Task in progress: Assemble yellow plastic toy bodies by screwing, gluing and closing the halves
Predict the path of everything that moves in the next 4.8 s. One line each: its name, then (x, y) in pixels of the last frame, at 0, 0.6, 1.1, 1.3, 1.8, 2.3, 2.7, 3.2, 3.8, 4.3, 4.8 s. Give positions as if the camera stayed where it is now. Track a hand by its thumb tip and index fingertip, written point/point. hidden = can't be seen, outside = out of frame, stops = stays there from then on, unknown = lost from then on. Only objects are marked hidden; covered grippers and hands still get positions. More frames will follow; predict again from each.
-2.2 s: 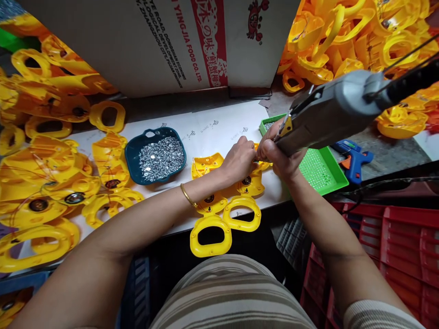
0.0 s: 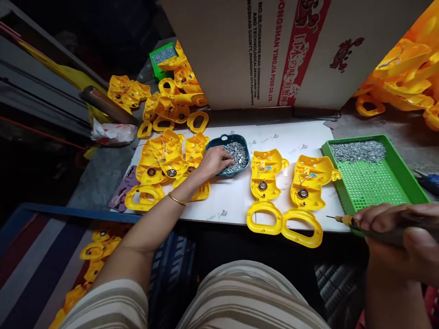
grey electric screwdriver: (405, 228) outside outside outside outside outside outside outside outside outside outside
left hand: (235, 161)/(235, 161) (292, 209)/(291, 213) (296, 220)/(297, 212) (297, 228)/(297, 213) (295, 223)/(290, 225) (304, 231)/(297, 212) (302, 250)/(313, 226) (295, 239)/(309, 226) (311, 224)/(307, 219) (309, 223)/(314, 222) (310, 224)/(315, 221)
right hand: (404, 231)/(417, 211) outside outside/(433, 230) (437, 254)/(433, 230) (407, 250)/(405, 230) (419, 242)/(410, 216) (380, 198)/(387, 187) (355, 193)/(365, 181) (390, 233)/(385, 213) outside/(425, 226) (428, 243)/(407, 216)

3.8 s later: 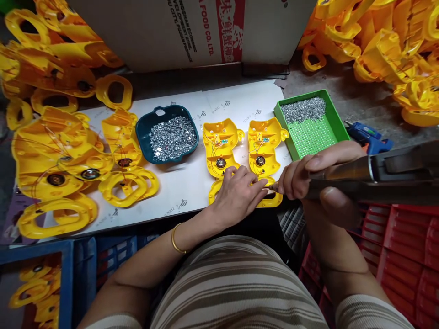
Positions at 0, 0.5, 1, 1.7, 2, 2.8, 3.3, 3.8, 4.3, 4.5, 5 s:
grey electric screwdriver: (370, 180) (374, 186) (373, 186) (365, 182) (372, 149) (363, 144) (378, 144) (378, 155) (364, 156) (360, 158) (347, 171)
left hand: (267, 191)/(264, 187) (265, 191)/(269, 188) (266, 192)/(271, 187) (266, 193)/(267, 191) (271, 213)/(276, 188) (264, 206)/(277, 188) (269, 209)/(279, 193) (190, 141)/(181, 129) (179, 128)/(173, 123) (208, 152)/(211, 145) (255, 188)/(259, 171)
right hand: (322, 192)/(318, 171) (366, 202)/(349, 175) (351, 194)/(336, 169) (341, 201)/(332, 171) (329, 158)/(330, 140) (294, 156)/(301, 145) (314, 157)/(319, 136) (356, 158)/(361, 142) (339, 163)/(343, 145) (343, 166)/(346, 147) (330, 187)/(321, 162)

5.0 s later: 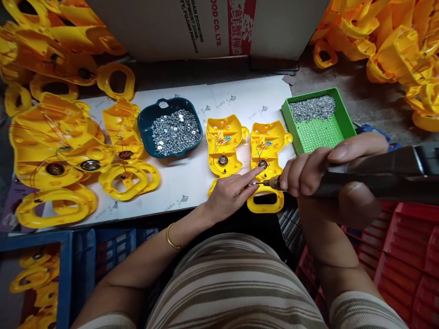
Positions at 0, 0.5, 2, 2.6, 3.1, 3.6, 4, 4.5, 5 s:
grey electric screwdriver: (370, 175) (360, 175) (350, 144) (334, 163) (318, 184) (325, 182) (316, 176) (301, 174) (301, 178)
yellow toy body half with ring handle: (265, 164) (265, 164) (260, 165) (259, 167) (249, 173) stops
left hand: (258, 187)/(263, 170) (259, 187)/(268, 169) (267, 210)/(282, 196) (271, 209)/(271, 193) (190, 133)/(189, 132) (221, 170)/(218, 166) (240, 187)/(235, 183) (241, 187)/(237, 185) (242, 188)/(240, 188)
right hand: (348, 192)/(339, 164) (331, 190)/(327, 170) (260, 170)/(274, 160) unknown

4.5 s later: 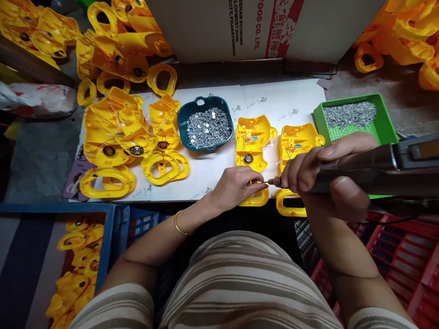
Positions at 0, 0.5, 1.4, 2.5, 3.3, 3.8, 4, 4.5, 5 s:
grey electric screwdriver: (367, 172) (364, 176) (371, 136) (381, 126) (358, 147) (374, 150) (396, 160) (397, 169) (382, 176)
yellow toy body half with ring handle: (250, 159) (250, 159) (256, 162) stops
left hand: (266, 186)/(262, 184) (268, 186)/(265, 187) (258, 191)/(256, 163) (260, 195)/(258, 170) (220, 128)/(222, 128) (218, 135)/(219, 134) (245, 166)/(246, 162) (259, 183)/(259, 168) (258, 182)/(262, 179)
right hand: (335, 185)/(335, 163) (323, 191)/(318, 167) (293, 152)/(289, 133) (301, 156)/(298, 131) (328, 166)/(330, 140) (335, 166)/(339, 140) (369, 170)/(381, 145) (367, 184)/(370, 155) (350, 188)/(353, 162)

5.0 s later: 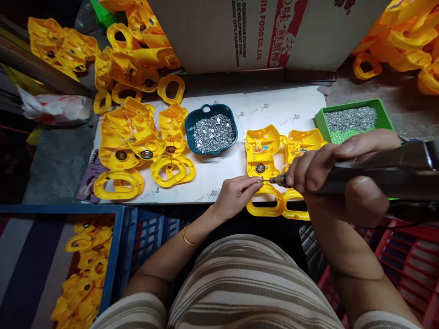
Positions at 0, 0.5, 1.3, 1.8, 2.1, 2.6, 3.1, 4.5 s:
grey electric screwdriver: hidden hidden (338, 140) (337, 135) (399, 145) hidden outside outside
blue hot glue gun: (433, 161) (433, 161) (433, 161) (433, 161) (433, 161) (433, 161) (433, 161) outside
yellow toy body half with ring handle: (263, 168) (263, 168) (261, 168) (259, 169) (258, 169) (261, 166) (255, 158) (250, 154)
yellow toy body half with ring handle: (297, 167) (297, 167) (297, 167) (297, 167) (297, 167) (297, 167) (297, 167) (280, 182)
left hand: (262, 185)/(266, 182) (263, 187)/(269, 185) (262, 180)/(247, 160) (262, 180)/(252, 167) (261, 179)/(253, 169) (260, 180)/(252, 156) (261, 203)/(268, 201) (304, 202)/(308, 158)
right hand: (346, 185)/(348, 162) (328, 185)/(327, 164) (280, 168)/(280, 146) (262, 162)/(264, 152) unknown

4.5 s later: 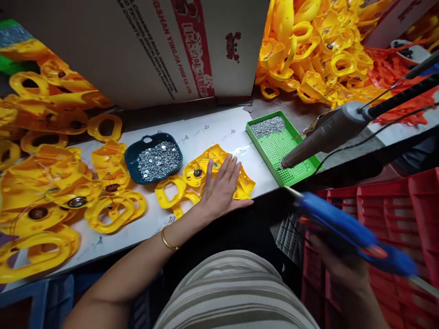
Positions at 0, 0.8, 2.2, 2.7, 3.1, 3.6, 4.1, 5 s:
blue hot glue gun: (350, 233) (286, 194) (292, 190) (261, 161) (253, 157) (252, 156) (253, 157) (310, 197)
left hand: (253, 200)/(244, 164) (250, 204)/(245, 169) (249, 201)/(242, 167) (229, 171)/(213, 146) stops
right hand: (299, 230)/(298, 214) (278, 210)/(273, 209) (283, 208)/(280, 211) (255, 176)/(256, 180) (248, 170)/(257, 180) (249, 171)/(259, 180) (249, 170)/(259, 181) (303, 207)/(293, 196)

